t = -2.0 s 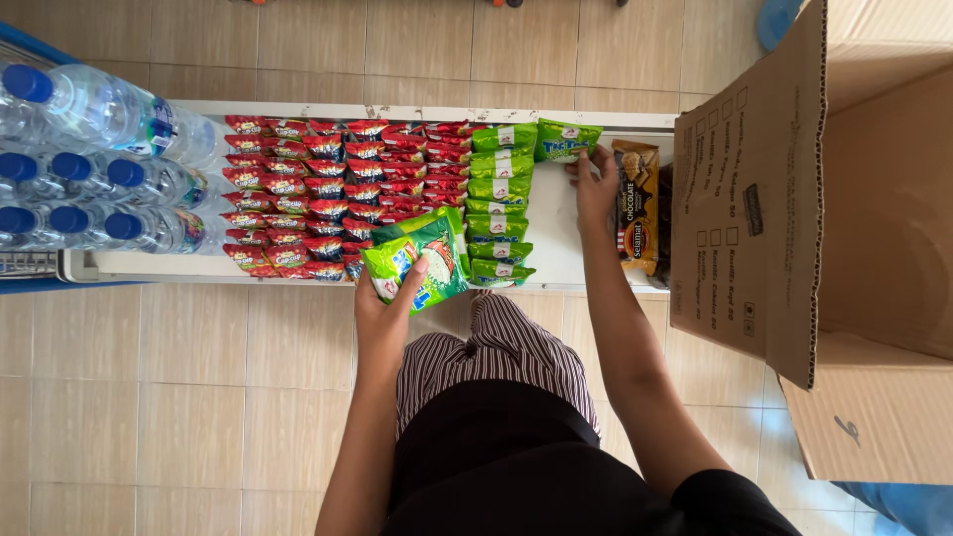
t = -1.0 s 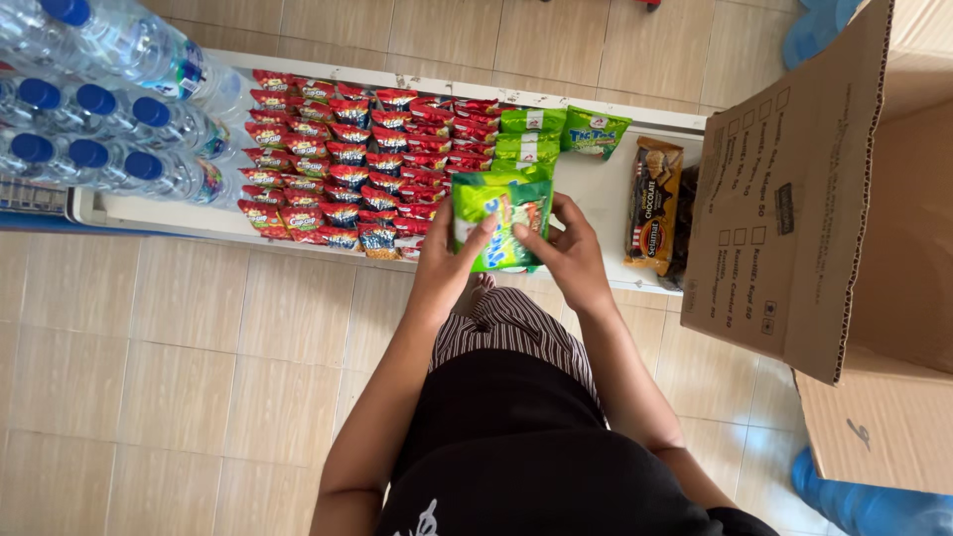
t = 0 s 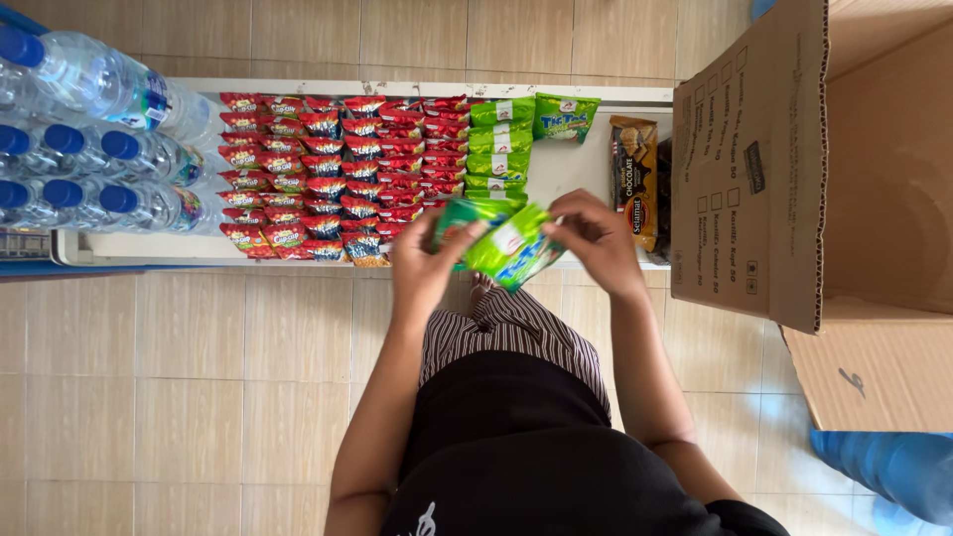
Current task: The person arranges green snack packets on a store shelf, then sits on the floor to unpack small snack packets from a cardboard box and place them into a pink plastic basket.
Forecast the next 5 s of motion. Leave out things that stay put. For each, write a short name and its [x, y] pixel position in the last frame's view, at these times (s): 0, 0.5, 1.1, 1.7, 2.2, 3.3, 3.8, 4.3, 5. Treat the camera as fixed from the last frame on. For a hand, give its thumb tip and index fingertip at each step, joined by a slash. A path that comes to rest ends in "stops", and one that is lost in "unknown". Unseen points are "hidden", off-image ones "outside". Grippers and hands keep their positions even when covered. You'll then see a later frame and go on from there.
green TicTac snack packet: [515, 247] [576, 137] [564, 132] stops
green TicTac snack packet: [466, 223] [451, 222] [459, 222] [494, 212] [499, 213] [516, 222] [581, 150] [561, 157] [557, 157]
left hand: [476, 231]/[469, 217] [439, 213]/[436, 210] [446, 209]/[445, 203] [477, 198]/[480, 194] [475, 202]/[478, 192] [478, 193]/[486, 199] [470, 190]/[481, 174] [478, 203]/[491, 193] [539, 213]/[550, 205]
right hand: [547, 228]/[549, 220] [609, 140]/[607, 137] [593, 128]/[592, 125] [549, 193]/[549, 163] [540, 196]/[529, 204] [557, 197]/[548, 201] [614, 145]/[605, 145] [585, 145]/[585, 144] [596, 209]/[623, 183]

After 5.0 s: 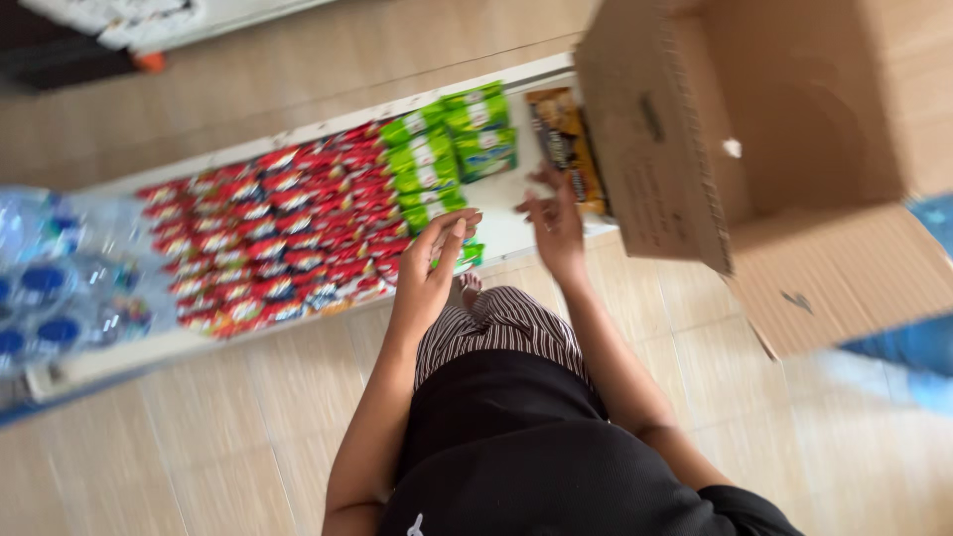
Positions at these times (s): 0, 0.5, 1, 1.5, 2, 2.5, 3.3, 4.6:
brown cardboard box: [752, 134] [752, 134] [737, 128] [929, 414] outside outside outside outside
left hand: [461, 228]/[472, 214] [569, 225]/[580, 195] [526, 268]/[537, 242] [692, 252]/[707, 245] [842, 212]/[835, 211] [902, 51]/[887, 61] outside outside
right hand: [528, 198]/[546, 164] [811, 377]/[870, 390] [811, 311]/[796, 280] outside outside outside outside [928, 31]/outside

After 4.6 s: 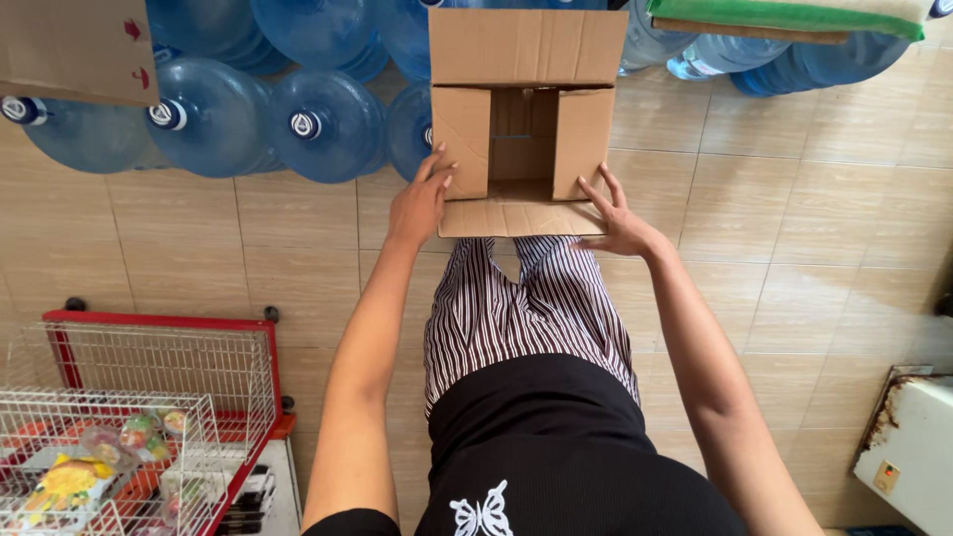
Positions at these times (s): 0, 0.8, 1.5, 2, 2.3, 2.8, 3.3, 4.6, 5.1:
brown cardboard box: [523, 141] [523, 159] [525, 130] [519, 126] [520, 125] [514, 39] [507, 37] [501, 67] [501, 67]
left hand: [445, 184]/[453, 172] [451, 141]/[440, 143] [460, 126]/[453, 108] [456, 122]/[447, 115] [451, 112]/[427, 104] [425, 43]/[415, 38] [469, 72]/[436, 24] [416, 266]/[357, 279] [316, 434]/[258, 475]
right hand: [575, 249]/[580, 178] [555, 206]/[607, 144] [565, 169]/[633, 122] [565, 165]/[605, 113] [566, 160]/[605, 110] [572, 73]/[606, 16] [561, 68]/[583, 16] [419, 247]/[377, 211] [309, 418]/[246, 429]

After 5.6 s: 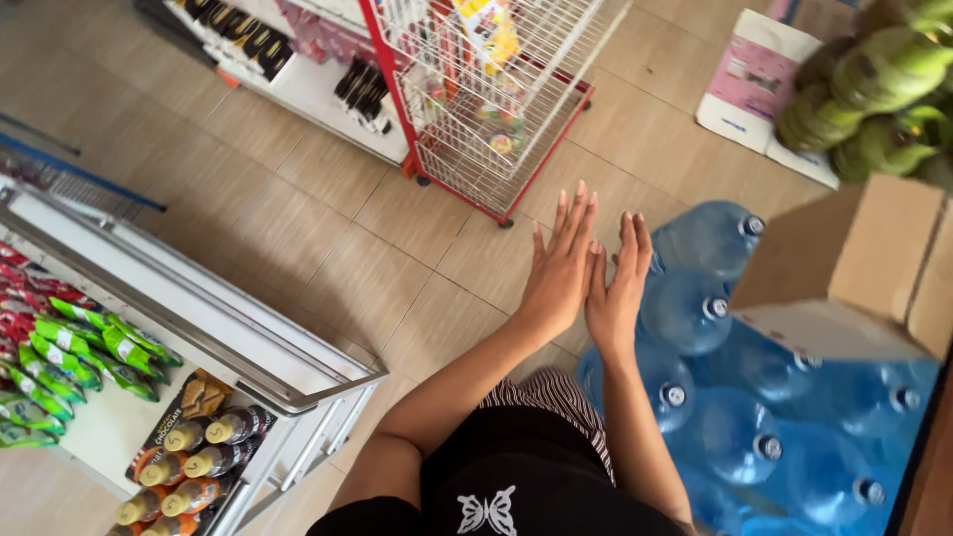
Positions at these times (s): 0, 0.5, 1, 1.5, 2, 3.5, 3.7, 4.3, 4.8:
left hand: [596, 251]/[590, 198] [530, 160]/[497, 126] [498, 242]/[450, 239] [460, 315]/[409, 327] outside outside outside outside outside
right hand: [600, 250]/[628, 218] [532, 156]/[532, 116] [492, 236]/[464, 203] [453, 310]/[414, 287] outside outside outside outside outside

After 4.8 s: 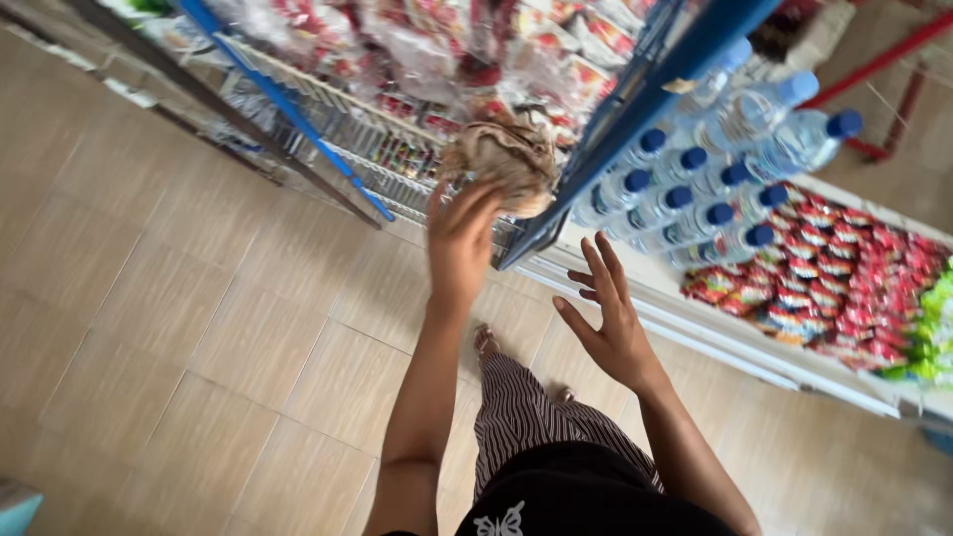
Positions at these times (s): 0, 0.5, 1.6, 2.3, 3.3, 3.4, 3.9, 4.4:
beige checkered cloth: [500, 161] [742, 393] outside outside outside outside outside outside
left hand: [494, 208]/[500, 191] [693, 372]/[707, 346] outside outside outside outside outside outside
right hand: [559, 305]/[588, 240] [675, 409]/[758, 349] outside outside outside outside outside outside

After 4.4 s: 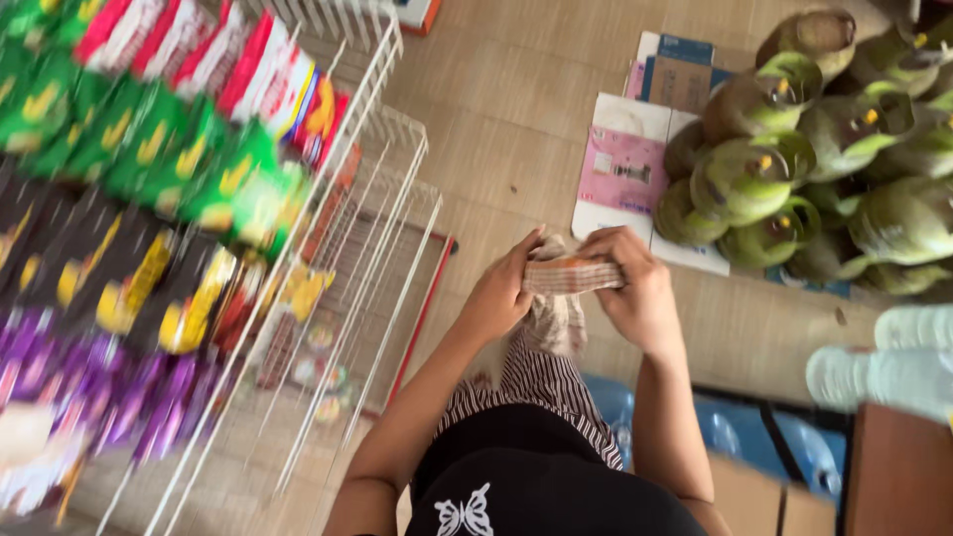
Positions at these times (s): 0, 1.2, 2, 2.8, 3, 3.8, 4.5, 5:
beige checkered cloth: [566, 283] outside outside outside outside outside outside outside
left hand: [535, 283]/[539, 224] outside outside outside outside outside outside outside
right hand: [592, 277]/[587, 254] outside outside outside outside outside outside outside

